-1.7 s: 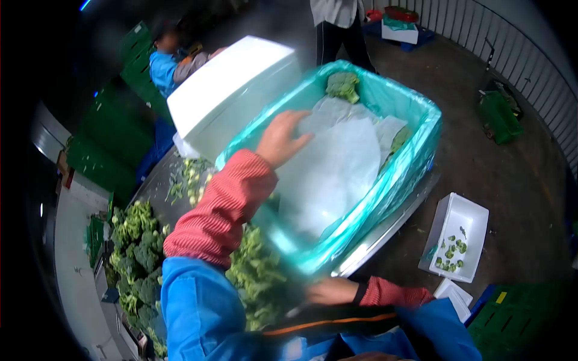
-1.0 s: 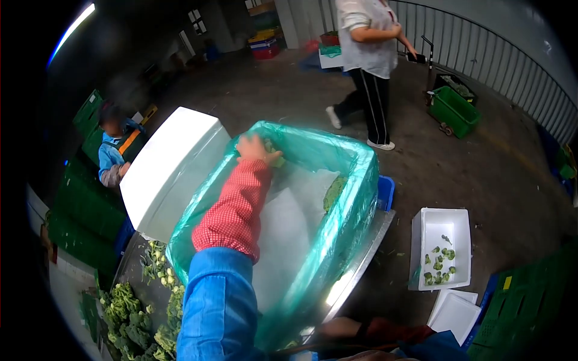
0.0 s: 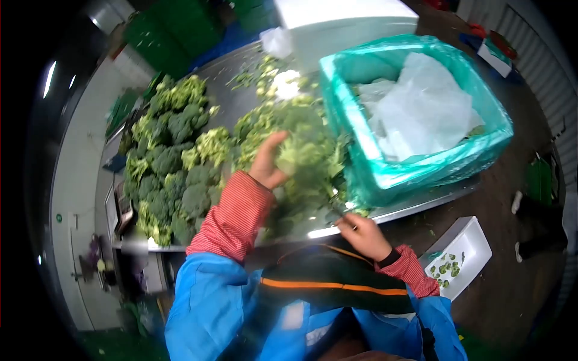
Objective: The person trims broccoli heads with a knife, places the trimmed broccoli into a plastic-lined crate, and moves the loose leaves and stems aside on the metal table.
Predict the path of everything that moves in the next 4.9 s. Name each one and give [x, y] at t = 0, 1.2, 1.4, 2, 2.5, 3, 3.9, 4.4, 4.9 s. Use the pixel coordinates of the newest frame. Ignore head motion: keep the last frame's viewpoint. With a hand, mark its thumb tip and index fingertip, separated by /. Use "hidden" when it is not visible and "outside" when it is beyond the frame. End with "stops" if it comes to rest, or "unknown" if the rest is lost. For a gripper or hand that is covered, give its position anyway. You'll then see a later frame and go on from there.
curved trimming knife: [336, 213] [296, 177] [291, 173] hidden hidden [275, 172] hidden hidden [370, 193]
small broccoli head: [301, 153] [272, 189] [266, 184] [240, 170] [229, 166] [242, 173] [247, 181] [186, 163] hidden
left hand: [282, 131]/[302, 129] [266, 184]/[263, 181] [262, 185]/[265, 177] [247, 187]/[233, 156] [240, 182]/[219, 157] [240, 174]/[240, 156] [260, 196]/[247, 167] [202, 170]/[180, 151] [373, 122]/[388, 92]
right hand: [341, 225]/[341, 223] [304, 187]/[308, 186] [304, 183]/[305, 179] [298, 181]/[304, 178] [315, 172]/[321, 172] [278, 178]/[283, 173] [264, 181]/[263, 164] [284, 193]/[285, 182] [366, 193]/[370, 181]

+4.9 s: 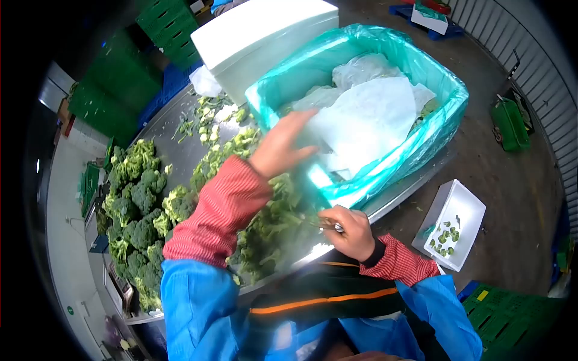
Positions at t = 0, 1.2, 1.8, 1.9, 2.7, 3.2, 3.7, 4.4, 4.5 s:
curved trimming knife: [327, 225] hidden [430, 100] [435, 110] [296, 214] [259, 218] [248, 220] [231, 224] [223, 224]
white packing sheet: [366, 117] [416, 69] stops
leafy broccoli head: hidden [359, 117] [362, 121] [364, 120] [226, 159] [221, 219] [222, 219] [208, 230] [210, 230]
left hand: [310, 148]/[315, 111] [338, 111]/[342, 91] [348, 130]/[366, 111] [348, 127]/[367, 108] [217, 154]/[218, 147] [228, 219]/[220, 215] [232, 221]/[220, 216] [205, 241]/[194, 222] [210, 241]/[197, 223]
right hand: [324, 225]/[323, 215] [426, 71]/[426, 62] [428, 105]/[431, 92] [433, 115]/[434, 103] [316, 230]/[313, 216] [267, 224]/[269, 220] [272, 206]/[270, 204] [233, 240]/[238, 229] [233, 240]/[236, 230]

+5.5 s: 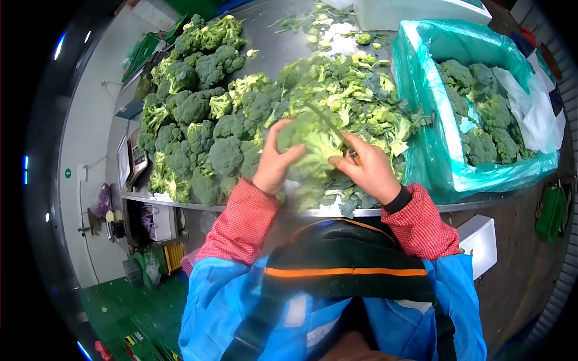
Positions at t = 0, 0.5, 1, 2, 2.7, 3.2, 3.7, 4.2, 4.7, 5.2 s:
curved trimming knife: [334, 129] [373, 137] [329, 145] hidden hidden hidden [407, 186] [391, 148] [383, 143] [382, 137]
leafy broccoli head: [307, 142] [281, 134] [278, 133] [251, 61] stops
broccoli head: [456, 103] [456, 103] [456, 103] [456, 103] [456, 110] [485, 87] [363, 77] [340, 133] [349, 127] [317, 130]
left hand: [303, 147]/[291, 121] [278, 137]/[253, 119] [287, 138]/[264, 115] [265, 89]/[251, 58] [447, 123]/[455, 90] [468, 110]/[478, 81] [344, 102]/[335, 47] [344, 156]/[315, 117] [349, 148]/[325, 115] [314, 155]/[290, 114]
right hand: [332, 160]/[340, 139] [381, 146]/[385, 147] [360, 149]/[359, 148] [364, 177]/[369, 173] [421, 202]/[424, 197] [413, 205]/[415, 202] [405, 196]/[403, 186] [389, 161]/[392, 154] [386, 155]/[389, 153] [387, 149]/[394, 151]

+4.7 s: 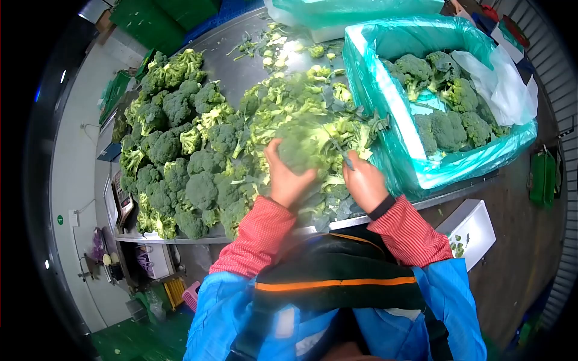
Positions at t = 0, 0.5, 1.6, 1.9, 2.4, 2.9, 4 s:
curved trimming knife: [343, 155] [336, 151] [329, 163] [310, 135] [333, 134] [330, 169] hidden
broccoli head: [304, 147] [271, 157] [241, 151] [263, 165] [285, 157] [265, 154] [207, 122]
left hand: [310, 167]/[281, 139] [276, 180]/[245, 146] [239, 166]/[219, 135] [241, 158]/[258, 146] [298, 183]/[263, 135] [273, 171]/[246, 136] [328, 87]/[331, 59]
right hand: [349, 166]/[351, 164] [342, 162]/[351, 163] [335, 166]/[342, 166] [313, 172]/[316, 146] [317, 145]/[323, 157] [336, 171]/[343, 170] [345, 196]/[351, 193]

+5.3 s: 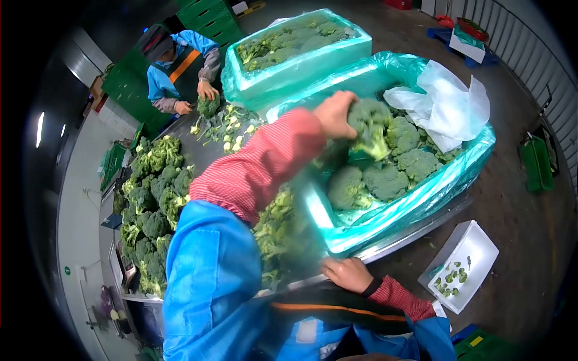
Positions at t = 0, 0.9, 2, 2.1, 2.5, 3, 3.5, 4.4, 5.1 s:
curved trimming knife: hidden [270, 233] [257, 216] [246, 233] [243, 231] [239, 228] [228, 244] [225, 225] [255, 226]
broccoli head: [370, 125] [236, 210] [215, 220] [207, 224] [199, 235] [207, 245] [209, 247] [219, 241] [221, 238]
left hand: [353, 132]/[356, 99] [229, 220]/[208, 204] [213, 239]/[189, 214] [206, 239]/[178, 214] [198, 253]/[175, 222] [183, 241]/[196, 234] [191, 246]/[191, 230] [197, 223]/[204, 213] [235, 258]/[207, 229]
right hand: [324, 269]/[326, 264] [274, 238]/[274, 232] [265, 234]/[272, 231] [256, 241]/[261, 238] [283, 217]/[285, 218] [250, 242]/[255, 241] [238, 255]/[246, 253] [229, 245]/[229, 216] [248, 229]/[252, 237]

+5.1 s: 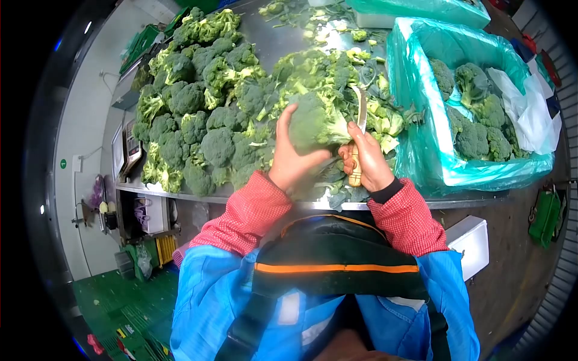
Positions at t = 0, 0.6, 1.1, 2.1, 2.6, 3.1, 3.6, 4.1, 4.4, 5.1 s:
curved trimming knife: [360, 122] [338, 153] [338, 153] [345, 114] [349, 143] [376, 157] [402, 171] [409, 163] [388, 148] [363, 125]
broccoli head: [316, 122] [298, 131] [309, 138] [264, 117] [233, 91] stops
long-stemmed broccoli head: [455, 123] [455, 123] [455, 123] [455, 123] [455, 123] [444, 135] [459, 124] [377, 59] [327, 117] [325, 121]
left hand: [329, 153]/[296, 104] [289, 149]/[281, 110] [298, 153]/[294, 119] [252, 140]/[237, 103] [283, 81]/[261, 37] [462, 138]/[453, 111] [461, 129]/[472, 106] [387, 65]/[366, 23] [337, 126]/[305, 89] [331, 130]/[301, 100]
right hand: [352, 123]/[347, 134] [349, 164]/[358, 163] [347, 165]/[351, 167] [344, 123]/[338, 127] [348, 164]/[347, 166] [394, 189]/[390, 186] [408, 191]/[402, 185] [402, 186]/[401, 177] [388, 157]/[393, 154] [367, 140]/[370, 140]

